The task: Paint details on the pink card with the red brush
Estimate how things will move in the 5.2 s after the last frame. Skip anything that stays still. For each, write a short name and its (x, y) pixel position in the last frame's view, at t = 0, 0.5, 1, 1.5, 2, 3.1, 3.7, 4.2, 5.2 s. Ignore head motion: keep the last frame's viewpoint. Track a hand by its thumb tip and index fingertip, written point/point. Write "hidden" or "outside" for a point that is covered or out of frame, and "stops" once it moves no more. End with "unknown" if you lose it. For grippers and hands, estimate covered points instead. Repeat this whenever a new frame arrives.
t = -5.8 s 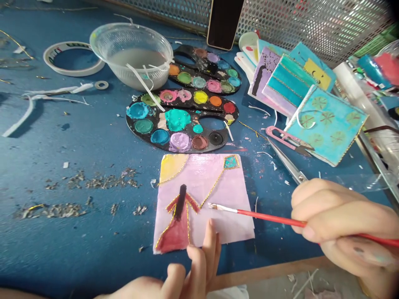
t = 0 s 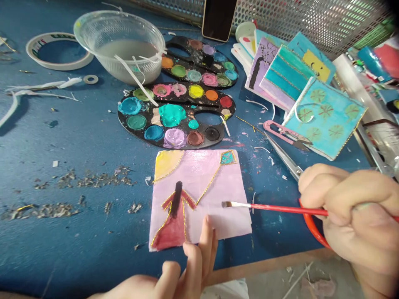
red paintbrush: (346, 214) (345, 215) (343, 216) (363, 186) hidden hidden hidden (385, 282) (369, 281)

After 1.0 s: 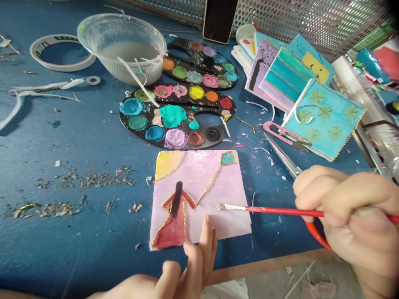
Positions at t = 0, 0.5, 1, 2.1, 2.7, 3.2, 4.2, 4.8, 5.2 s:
red paintbrush: (342, 215) (361, 185) hidden hidden hidden (383, 280) (367, 280) (361, 282) (376, 294)
right hand: (346, 209)/(333, 230) outside/(380, 193) (347, 121)/(314, 141) (242, 133)/(222, 146) outside/(358, 257) (323, 244)/(295, 254) (339, 258)/(301, 257) (323, 253)/(292, 257) (349, 271)/(303, 266)

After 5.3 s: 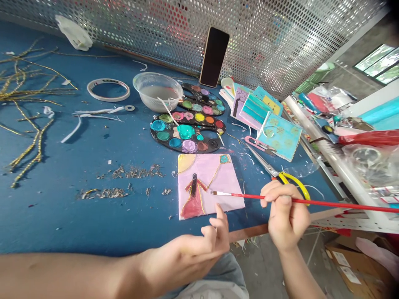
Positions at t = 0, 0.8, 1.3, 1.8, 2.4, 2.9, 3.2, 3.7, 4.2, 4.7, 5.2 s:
red paintbrush: (297, 200) (319, 204) (329, 201) (328, 199) (324, 192) (333, 188) (338, 196) (341, 195) (329, 194) (313, 201) (326, 192)
right hand: (283, 194)/(268, 203) (295, 195)/(278, 205) (301, 193)/(289, 194) (293, 191)/(282, 197) (299, 189)/(287, 193) (306, 185)/(292, 189) (320, 192)/(304, 196) (325, 189)/(308, 194) (303, 189)/(289, 194) (283, 196)/(271, 201) (307, 187)/(291, 194)

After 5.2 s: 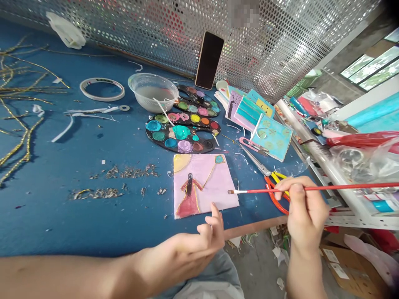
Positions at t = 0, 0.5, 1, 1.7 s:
red paintbrush: (313, 189) (295, 172) (268, 161) (291, 160)
right hand: (296, 185)/(282, 192) (266, 166)/(253, 165) (225, 157)/(214, 154) (256, 156)/(241, 155)

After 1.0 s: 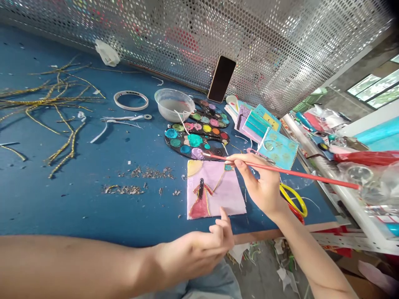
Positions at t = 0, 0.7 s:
red paintbrush: (277, 169) (298, 169)
right hand: (238, 164)/(228, 161) (267, 165)/(253, 163)

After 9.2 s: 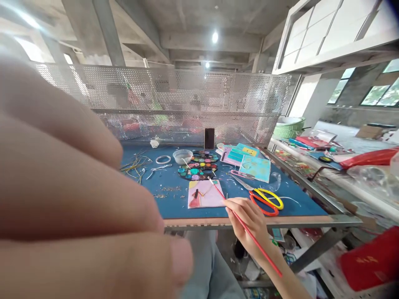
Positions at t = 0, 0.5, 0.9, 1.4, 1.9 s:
red paintbrush: (243, 223) (233, 214) (206, 192) (184, 178) (182, 182)
right hand: (231, 210)/(222, 204) (226, 204)/(220, 197) (206, 193)/(201, 189) (224, 166)/(225, 169) (223, 164)/(223, 167)

